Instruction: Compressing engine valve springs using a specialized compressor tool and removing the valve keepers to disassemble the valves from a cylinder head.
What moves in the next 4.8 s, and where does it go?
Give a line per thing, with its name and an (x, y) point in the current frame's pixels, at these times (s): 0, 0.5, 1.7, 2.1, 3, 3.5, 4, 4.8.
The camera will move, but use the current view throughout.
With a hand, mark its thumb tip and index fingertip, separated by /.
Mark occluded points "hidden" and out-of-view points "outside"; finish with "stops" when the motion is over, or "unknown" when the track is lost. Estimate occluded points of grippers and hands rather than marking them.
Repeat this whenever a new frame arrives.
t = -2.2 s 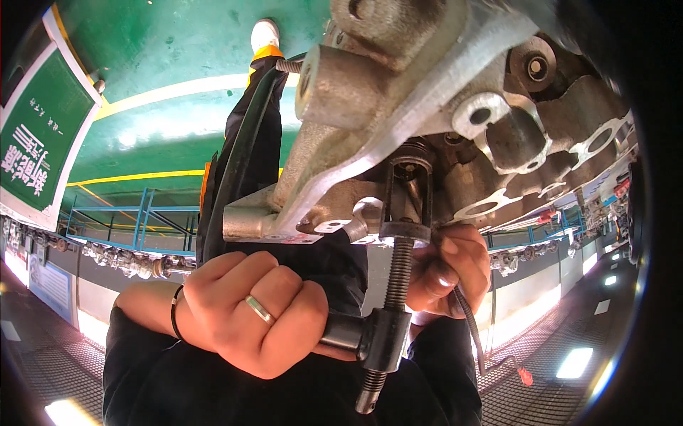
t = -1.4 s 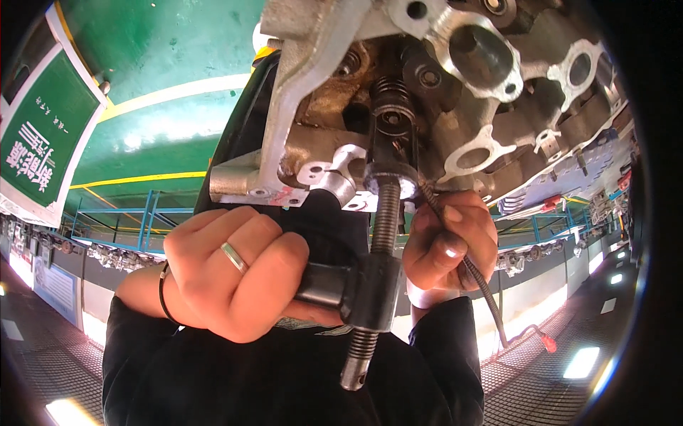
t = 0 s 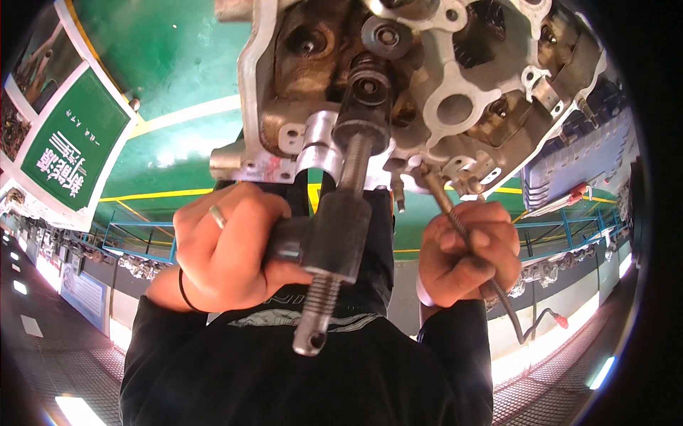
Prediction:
black C-clamp valve spring compressor: (335, 234) (342, 201) hidden hidden (313, 260) stops
flexible magnetic pickup tool with red handle: (487, 272) (498, 312) hidden hidden hidden (570, 23) (570, 23) hidden
small metal valve keeper: (417, 163) (451, 183) (529, 424) hidden hidden hidden hidden hidden
left hand: (333, 259)/(269, 210) (317, 240)/(281, 192) outside unknown
right hand: (463, 245)/(472, 236) (492, 312)/(499, 264) outside/(543, 417) unknown

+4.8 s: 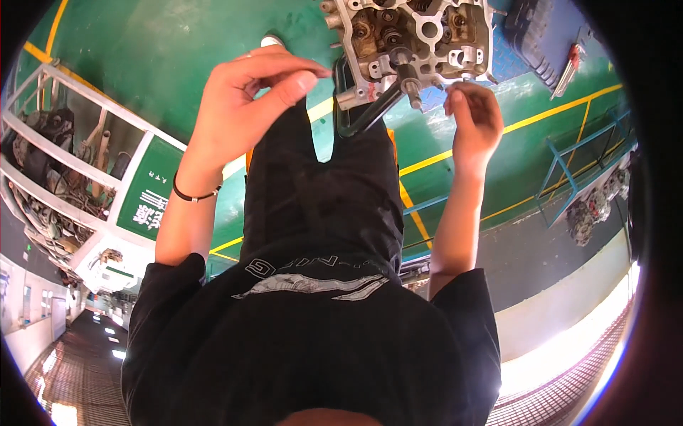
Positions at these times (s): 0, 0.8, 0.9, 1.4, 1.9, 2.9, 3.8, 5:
small metal valve keeper: hidden (414, 41) (413, 43) (416, 48) (411, 41) (447, 65) hidden hidden
small metal valve keeper: hidden (457, 129) (456, 126) (464, 102) hidden hidden hidden hidden
left hand: (307, 81)/(318, 75) (404, 42)/(414, 29) (406, 44)/(415, 32) (401, 44)/outside (389, 35)/outside (425, 58)/(439, 46) (449, 47)/(441, 47) (367, 30)/(378, 20)
right hand: (459, 90)/(463, 86) (464, 136)/(451, 120) (466, 134)/(450, 116) (474, 113)/(466, 94) (475, 105)/(465, 91) (449, 78)/(460, 66) (443, 47)/(472, 36) (502, 92)/(512, 80)

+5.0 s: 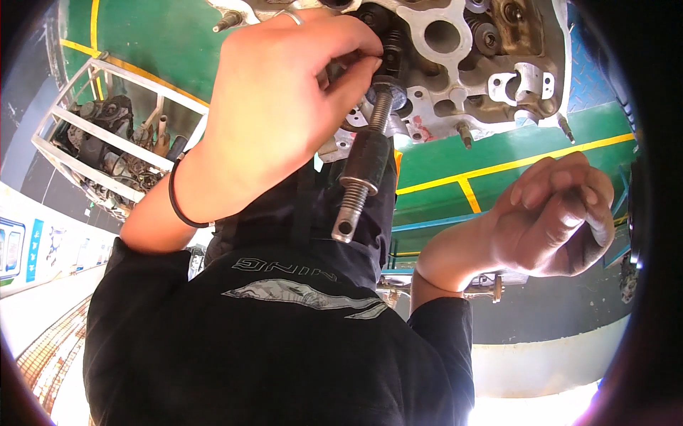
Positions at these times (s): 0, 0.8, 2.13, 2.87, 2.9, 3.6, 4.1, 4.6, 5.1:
black C-clamp valve spring compressor: (366, 160) (366, 160) (374, 218) (366, 200) (366, 200) (386, 213) (386, 211) (381, 210) (389, 207)
left hand: (364, 62)/(376, 45) (340, 61)/(347, 44) (364, 79)/(373, 63) (367, 73)/(375, 58) (366, 73)/(373, 59) (282, 107)/(364, 72) (314, 116)/(388, 62) (320, 102)/(394, 63) (296, 121)/(381, 68)
right hand: (564, 210)/(589, 188) (461, 203)/(484, 189) (340, 208)/(331, 193) (339, 195)/(341, 174) (338, 196)/(342, 175) (331, 210)/(342, 188) (341, 211)/(345, 188) (349, 212)/(344, 189) (363, 216)/(346, 184)

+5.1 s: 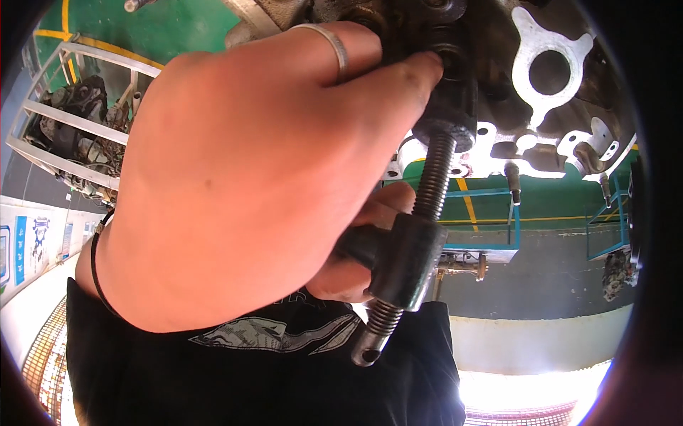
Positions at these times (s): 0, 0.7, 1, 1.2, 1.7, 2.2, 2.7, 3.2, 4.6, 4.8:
black C-clamp valve spring compressor: (409, 262) (413, 260) (408, 261) (405, 263) (397, 262) (428, 275) (473, 244) (523, 268) (448, 292) (448, 292)
left hand: (286, 140)/(424, 66) (316, 116)/(447, 57) (312, 114)/(440, 58) (305, 115)/(431, 56) (281, 124)/(406, 75) (294, 184)/(347, 162) (303, 223)/(319, 192) (331, 247)/(326, 200) (406, 162)/(476, 130) (407, 150)/(469, 125)
right hand: (371, 256)/(349, 206) (385, 282)/(355, 213) (377, 280)/(341, 213) (373, 266)/(336, 210) (364, 227)/(335, 203) (340, 221)/(344, 202) (357, 237)/(403, 219) (538, 261)/(564, 241) unknown

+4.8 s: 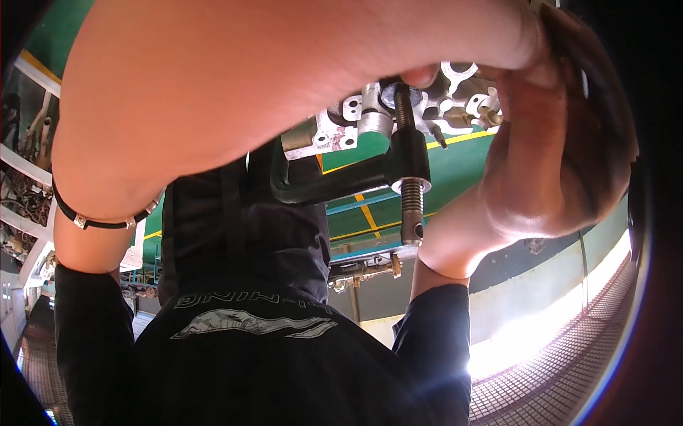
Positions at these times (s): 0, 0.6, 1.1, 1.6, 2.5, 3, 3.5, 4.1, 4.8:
black C-clamp valve spring compressor: (408, 160) (408, 160) (408, 160) (417, 224) (430, 223) (431, 224) (431, 226) (425, 222) (385, 211)
left hand: (405, 83)/(430, 76) (406, 69)/(421, 68) (316, 227)/(331, 177) (333, 244)/(351, 183) (347, 248)/(349, 186) (349, 248)/(353, 186) (344, 244)/(360, 187) (343, 242)/(358, 182) (340, 229)/(329, 172)
right hand: (538, 66)/(544, 30) (524, 117)/(542, 94) (454, 140)/(468, 123) (430, 124)/(442, 105) (440, 112)/(445, 93) (444, 120)/(444, 92) (451, 141)/(441, 86) (434, 127)/(438, 95) (425, 119)/(428, 97)

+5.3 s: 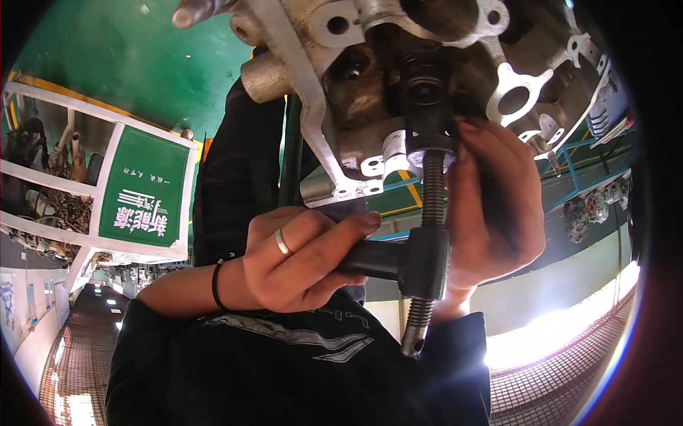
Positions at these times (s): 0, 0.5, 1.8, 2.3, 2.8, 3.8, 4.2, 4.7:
black C-clamp valve spring compressor: (425, 263) (430, 264) (414, 267) (420, 261) (406, 263) (272, 298) stops
left hand: (371, 271)/(365, 210) (353, 270)/(358, 215) (359, 275)/(354, 213) (355, 269)/(354, 217) (362, 264)/(357, 215) (260, 291)/(241, 246) (375, 267)/(303, 214) (308, 171)/(280, 110)
right hand: (457, 147)/(468, 124) (456, 144)/(470, 122) (439, 158)/(448, 130) (460, 154)/(465, 136) (526, 148)/(558, 129) (376, 263)/(428, 196) (444, 167)/(388, 77) (610, 203)/(568, 62)

